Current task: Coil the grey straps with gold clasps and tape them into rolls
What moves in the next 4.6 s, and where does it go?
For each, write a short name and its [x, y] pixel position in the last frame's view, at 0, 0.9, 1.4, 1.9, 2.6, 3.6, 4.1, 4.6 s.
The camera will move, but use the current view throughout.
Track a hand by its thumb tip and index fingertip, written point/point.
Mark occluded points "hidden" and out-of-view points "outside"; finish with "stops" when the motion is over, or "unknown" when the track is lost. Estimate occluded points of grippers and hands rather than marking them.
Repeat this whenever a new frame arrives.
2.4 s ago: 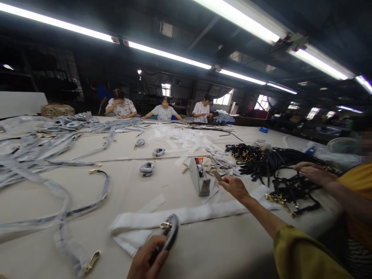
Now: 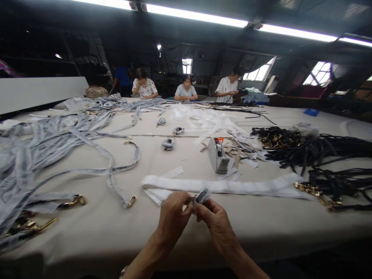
grey strap with gold clasps: [201, 198] [203, 194] [193, 196] [189, 195] [194, 191] [195, 186] [195, 191] [187, 206]
small cardboard strip: [194, 203] [198, 199] [190, 198] [183, 193] [191, 194] [198, 190] hidden hidden
left hand: [189, 202]/[191, 207] [199, 201]/[198, 202] [191, 195]/[188, 196] [183, 191]/[183, 194] [193, 194]/[191, 196] [197, 196]/[197, 189] [194, 208]/[196, 183] [128, 198]/[140, 188]
right hand: [197, 205]/[195, 205] [199, 203]/[197, 200] [229, 155]/[228, 156] unknown

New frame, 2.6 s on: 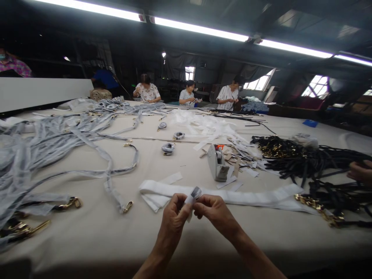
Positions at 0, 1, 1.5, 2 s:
grey strap with gold clasps: [194, 198] [194, 193] [194, 198] [186, 214]
small cardboard strip: [190, 201] [197, 197] hidden hidden
left hand: [192, 202]/[190, 204] [196, 203]/[197, 196] [192, 217]/[195, 190] [125, 202]/[139, 192]
right hand: [193, 205]/[195, 212] [198, 202]/[198, 192] [189, 204]/[192, 200] [190, 205]/[191, 204]

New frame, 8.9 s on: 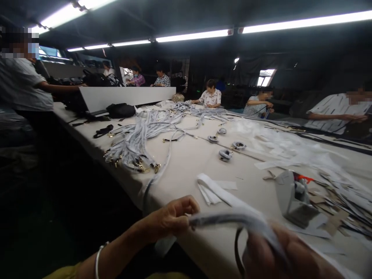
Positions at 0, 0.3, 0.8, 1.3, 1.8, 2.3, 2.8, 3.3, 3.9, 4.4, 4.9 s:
grey strap with gold clasps: [232, 219] [244, 189] [245, 169] [217, 201] [214, 221] [231, 189] [229, 248] [256, 190] [265, 184] [264, 187] [231, 228]
left hand: [195, 223]/[197, 220] [219, 210]/[226, 236] [226, 214]/[232, 217] [201, 211]/[207, 211] [209, 205]/[207, 218] [221, 219]/[227, 239] [216, 225]/[215, 226] [228, 220]/[227, 215] [215, 222]/[218, 206] [218, 222]/[228, 245] [214, 233]/[215, 230]
right hand: [277, 244]/[244, 258] [261, 203]/[236, 187] [248, 174]/[235, 156] [216, 217]/[221, 216] [224, 211]/[203, 231] [222, 202]/[212, 188] [231, 230]/outside [271, 176]/[245, 164] [262, 175]/[252, 171] [253, 186]/[249, 178] [222, 245]/[231, 246]

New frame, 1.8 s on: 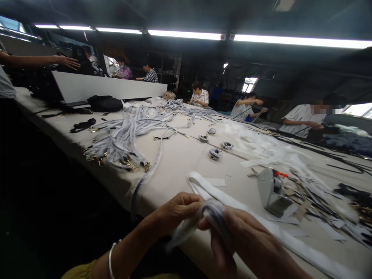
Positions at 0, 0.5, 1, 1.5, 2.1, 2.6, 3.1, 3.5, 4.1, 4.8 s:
grey strap with gold clasps: [213, 216] [227, 185] [225, 242] [251, 184] [255, 179] [255, 182] [223, 222] [234, 243] [251, 244] [243, 245]
left hand: [207, 201]/[204, 214] [219, 214]/[224, 233] [212, 221]/[210, 222] [224, 215]/[222, 210] [208, 218]/[211, 202] [213, 217]/[221, 239] [208, 229]/[208, 226] [215, 226]/[212, 236] [243, 247]/[240, 239] [240, 252]/[240, 260]
right hand: [224, 205]/[202, 227] [219, 198]/[210, 185] [228, 224]/[227, 273] [266, 170]/[243, 160] [253, 171]/[244, 168] [246, 181]/[242, 174] [215, 239]/[223, 240] [240, 232]/[231, 267] [263, 216]/[258, 248] [248, 212]/[243, 231]

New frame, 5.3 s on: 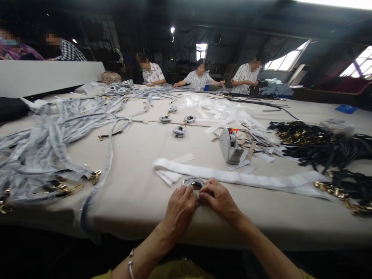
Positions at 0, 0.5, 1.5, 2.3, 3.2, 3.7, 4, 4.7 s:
small cardboard strip: hidden hidden hidden [238, 184] [197, 193] [195, 192] [194, 188] hidden
left hand: [194, 199]/[196, 197] [188, 196]/[197, 193] [181, 198]/[197, 192] [190, 193]/[195, 195] [190, 190]/[192, 190] [192, 198]/[197, 197] [189, 200]/[194, 196] [193, 192]/[195, 189]
right hand: [201, 195]/[201, 197] [200, 156]/[199, 142] unknown

